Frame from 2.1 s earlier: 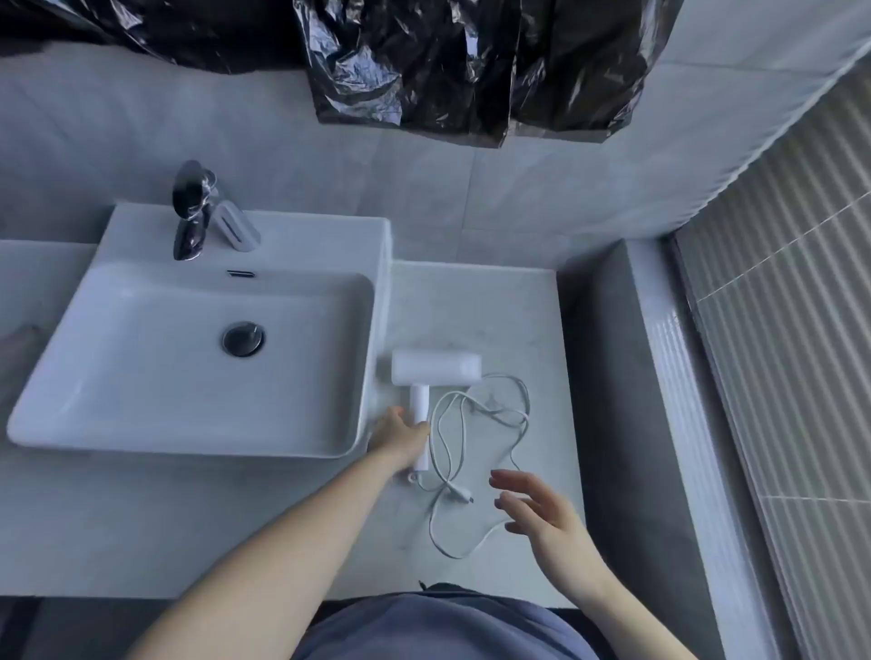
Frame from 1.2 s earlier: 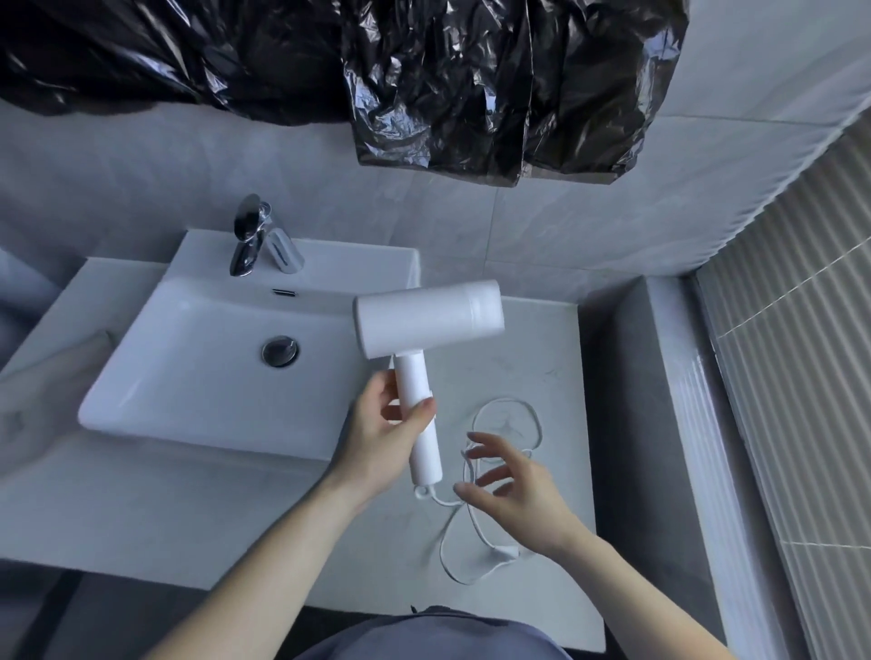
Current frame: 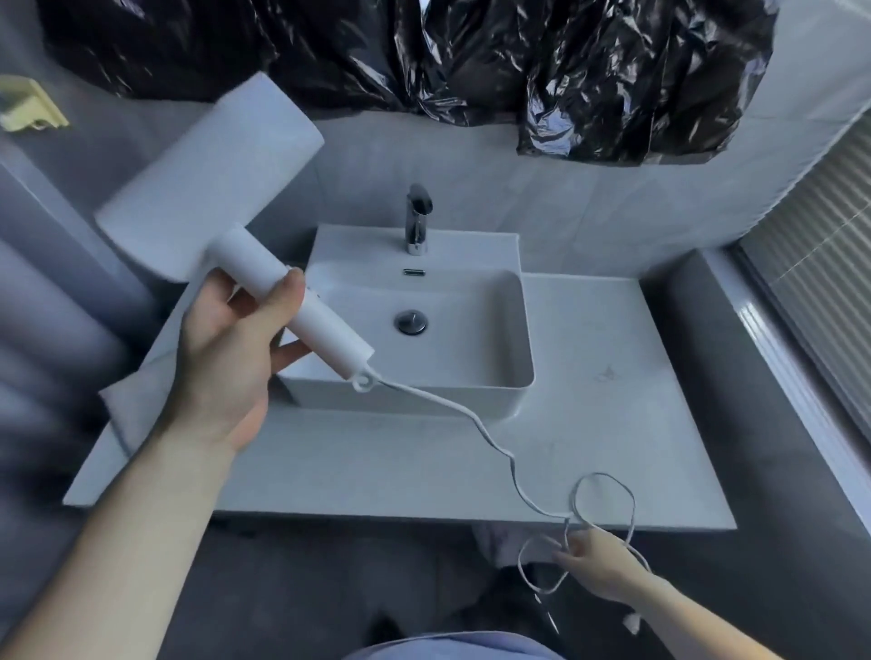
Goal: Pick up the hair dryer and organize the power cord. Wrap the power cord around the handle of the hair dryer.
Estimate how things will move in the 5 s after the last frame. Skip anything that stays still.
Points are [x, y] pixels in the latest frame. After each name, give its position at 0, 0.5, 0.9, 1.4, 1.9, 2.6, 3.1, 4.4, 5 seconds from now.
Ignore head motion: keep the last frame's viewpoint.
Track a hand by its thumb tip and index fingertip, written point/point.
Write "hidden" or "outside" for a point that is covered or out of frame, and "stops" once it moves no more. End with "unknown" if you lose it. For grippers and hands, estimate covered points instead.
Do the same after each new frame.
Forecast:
white hair dryer: [229, 234] [284, 327] [283, 429] [172, 501] [87, 555] [222, 593] outside outside outside
white power cord with plug: [569, 520] [416, 587] [432, 632] outside outside [296, 654] outside outside outside
left hand: [292, 276]/[285, 267] [367, 400]/[338, 365] [311, 477]/[308, 456] [193, 537]/[181, 446] [63, 586]/[80, 560] [213, 618]/[231, 571] outside outside outside
right hand: [552, 555]/[581, 575] [391, 532]/[394, 465] [412, 476]/[407, 515] [319, 508]/[336, 563] [278, 512]/[253, 599] [320, 556]/[316, 573] outside outside outside

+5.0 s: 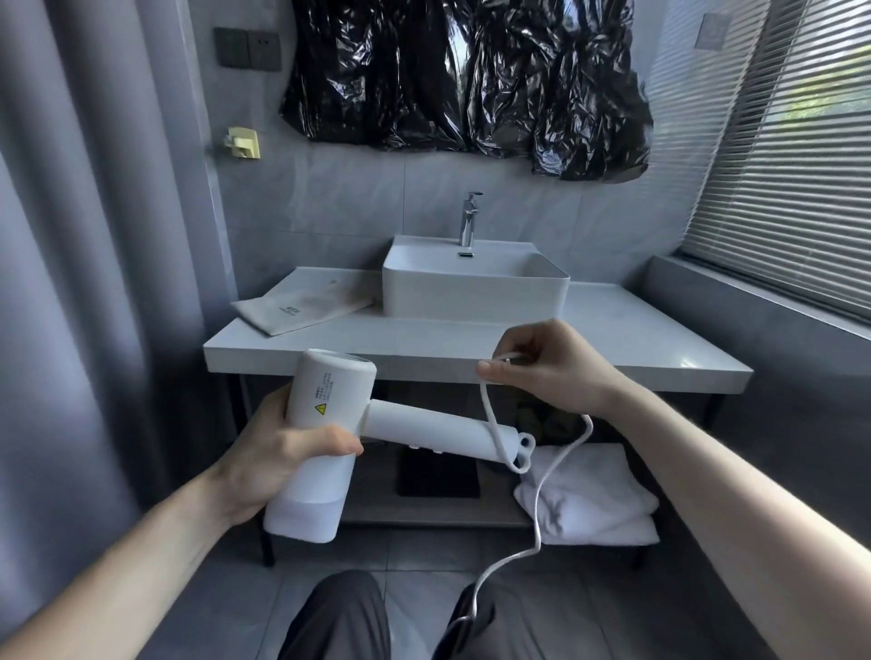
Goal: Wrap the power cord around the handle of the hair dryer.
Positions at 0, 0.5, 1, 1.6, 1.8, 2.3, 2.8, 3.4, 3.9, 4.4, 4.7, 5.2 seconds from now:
white hair dryer: [354, 427] [338, 382] [330, 336] [311, 345] [315, 367] [337, 411] [328, 374] [290, 331] [315, 378] [338, 404] [325, 385] [306, 349]
white power cord with plug: [547, 469] [473, 475] [479, 477] [499, 454] [516, 524] [515, 439] [481, 448] [445, 406] [511, 433] [514, 417] [518, 403] [450, 360]
left hand: [356, 448]/[355, 428] [336, 395]/[356, 386] [338, 339]/[337, 334] [324, 352]/[306, 334] [330, 379]/[307, 349] [346, 437]/[332, 395] [324, 397]/[342, 382] [302, 333]/[291, 331] [331, 392]/[309, 363] [342, 426]/[341, 405] [321, 410]/[342, 399] [310, 361]/[325, 356]
right hand: [476, 368]/[501, 380] [465, 370]/[464, 408] [458, 386]/[443, 437] [470, 411]/[467, 435] [477, 379]/[484, 410] [469, 337]/[501, 338] [471, 364]/[482, 377] [443, 421]/[456, 473] [480, 333]/[503, 369] [481, 298]/[487, 328] [461, 335]/[481, 367] [457, 380]/[439, 430]

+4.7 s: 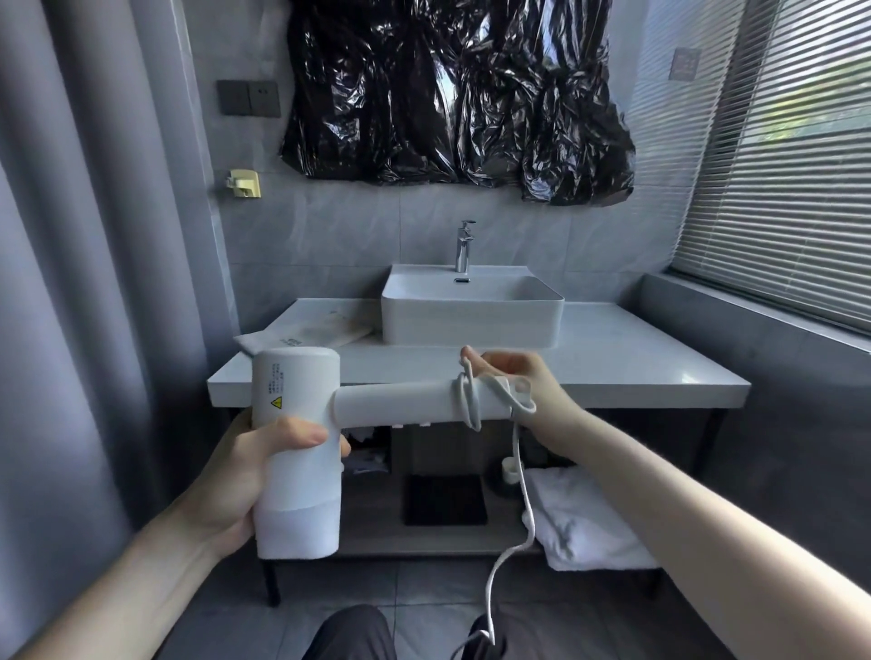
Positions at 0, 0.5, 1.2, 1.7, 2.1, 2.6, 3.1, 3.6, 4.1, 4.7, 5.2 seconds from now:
white hair dryer: [327, 419] [308, 385] [299, 390] [331, 422] [344, 431] [330, 417] [313, 377] [307, 387] [333, 415] [352, 424] [309, 372]
white power cord with plug: [514, 429] [447, 389] [431, 409] [464, 424] [487, 434] [487, 406] [439, 373] [421, 378] [454, 409] [512, 430] [446, 348]
left hand: [323, 444]/[344, 432] [312, 397]/[326, 390] [314, 397]/[299, 385] [346, 438]/[328, 411] [354, 453]/[341, 426] [333, 440]/[342, 426] [325, 387]/[325, 374] [322, 393]/[304, 379] [348, 433]/[330, 405] [357, 452]/[359, 422] [316, 390]/[321, 376]
right hand: [457, 364]/[477, 395] [454, 408]/[439, 458] [454, 445]/[480, 491] [466, 366]/[481, 390] [474, 345]/[485, 364] [461, 374]/[481, 405] [450, 429]/[437, 479] [453, 442]/[493, 477] [476, 350]/[475, 385] [475, 342]/[485, 380] [447, 426]/[444, 490]

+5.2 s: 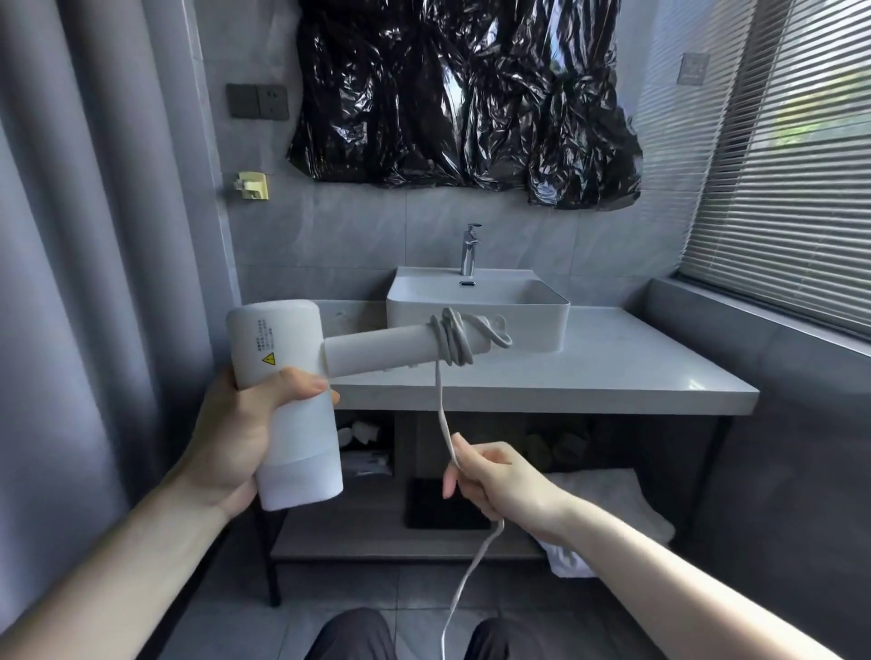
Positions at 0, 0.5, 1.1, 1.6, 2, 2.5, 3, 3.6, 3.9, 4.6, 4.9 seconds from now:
white hair dryer: [314, 374] [298, 380] [343, 441] [339, 434] [321, 384] [307, 376] [327, 419] [349, 447] [336, 421] [313, 381] [314, 396]
white power cord with plug: [450, 351] [410, 359] [469, 441] [492, 433] [462, 356] [424, 353] [437, 411] [486, 451] [480, 406] [432, 353] [429, 382]
left hand: [321, 392]/[326, 379] [311, 384]/[298, 370] [359, 465]/[337, 429] [349, 473]/[347, 441] [325, 406]/[337, 392] [321, 385]/[309, 373] [343, 432]/[325, 410] [354, 471]/[350, 448] [334, 445]/[355, 428] [321, 394]/[314, 378] [336, 408]/[312, 394]
right hand: [451, 430]/[448, 494] [456, 453]/[483, 498] [492, 345]/[493, 375] [473, 357]/[483, 387] [454, 411]/[449, 452] [450, 451]/[459, 507] [473, 391]/[503, 428] [477, 351]/[485, 381] [472, 406]/[478, 417] [457, 453]/[458, 505] [468, 437]/[497, 481]

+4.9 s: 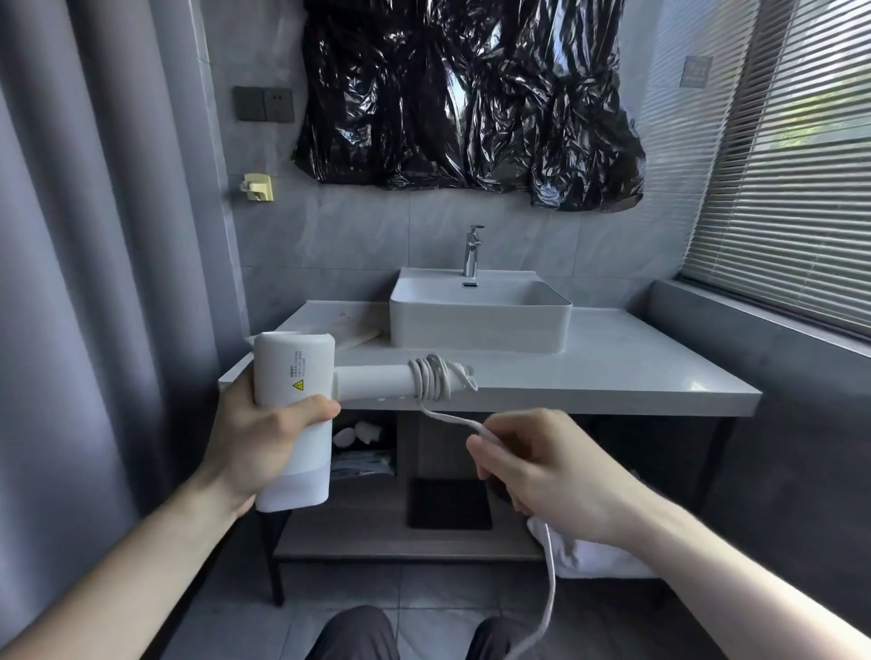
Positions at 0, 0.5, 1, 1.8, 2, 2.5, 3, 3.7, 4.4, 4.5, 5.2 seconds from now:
white hair dryer: [320, 395] [352, 435] [346, 421] [312, 368] [318, 382] [338, 418] [352, 444] [346, 429] [358, 453] [359, 452] [330, 407]
white power cord with plug: [433, 381] [475, 445] [490, 414] [426, 338] [428, 361] [454, 417] [466, 458] [463, 434] [485, 464] [486, 468] [465, 386]
left hand: [342, 407]/[318, 392] [369, 455]/[353, 426] [344, 441]/[364, 424] [326, 377]/[312, 362] [332, 390]/[312, 374] [353, 439]/[335, 405] [367, 469]/[350, 420] [363, 443]/[345, 413] [375, 472]/[358, 440] [374, 475]/[358, 439] [331, 425]/[345, 413]
right hand: [471, 435]/[499, 479] [480, 349]/[496, 383] [466, 360]/[482, 398] [447, 446]/[454, 507] [455, 427]/[480, 481] [479, 369]/[492, 403] [458, 383]/[478, 388] [421, 402]/[441, 410] [440, 367]/[454, 386] [451, 364]/[463, 384] [468, 419]/[464, 454]

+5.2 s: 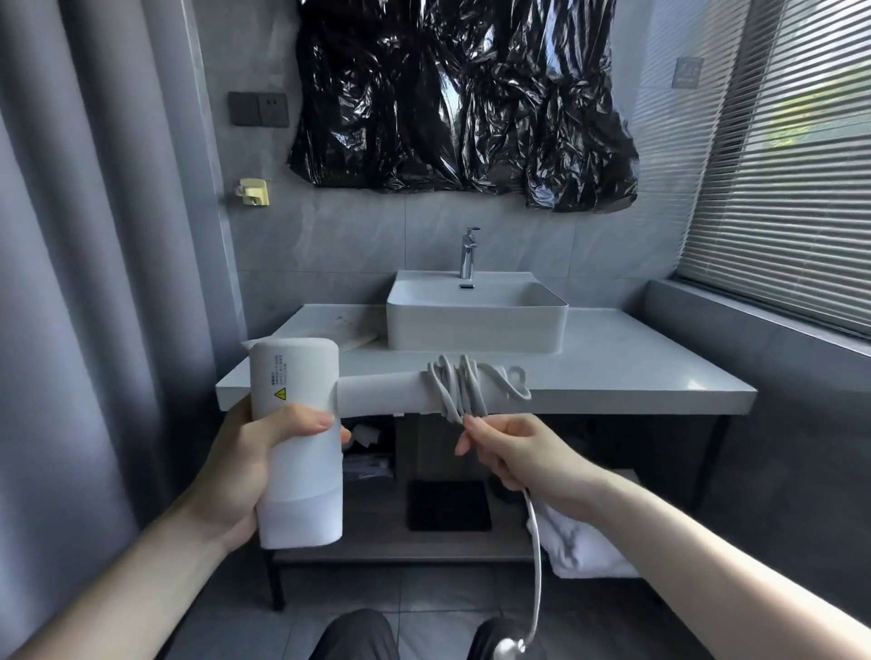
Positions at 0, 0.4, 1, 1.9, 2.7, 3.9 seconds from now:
white hair dryer: [327, 411] [315, 395] [342, 439] [338, 441] [303, 415] [349, 460]
white power cord with plug: [461, 388] [432, 360] [445, 439] [471, 430] [406, 397] [488, 468]
left hand: [327, 429]/[342, 416] [326, 404]/[320, 390] [362, 457]/[336, 419] [337, 464]/[353, 445] [322, 425]/[302, 406] [347, 488]/[365, 462]
right hand: [464, 420]/[461, 456] [452, 471]/[442, 526] [472, 401]/[484, 432] [481, 436]/[495, 454] [464, 475]/[471, 510] [481, 393]/[492, 433]

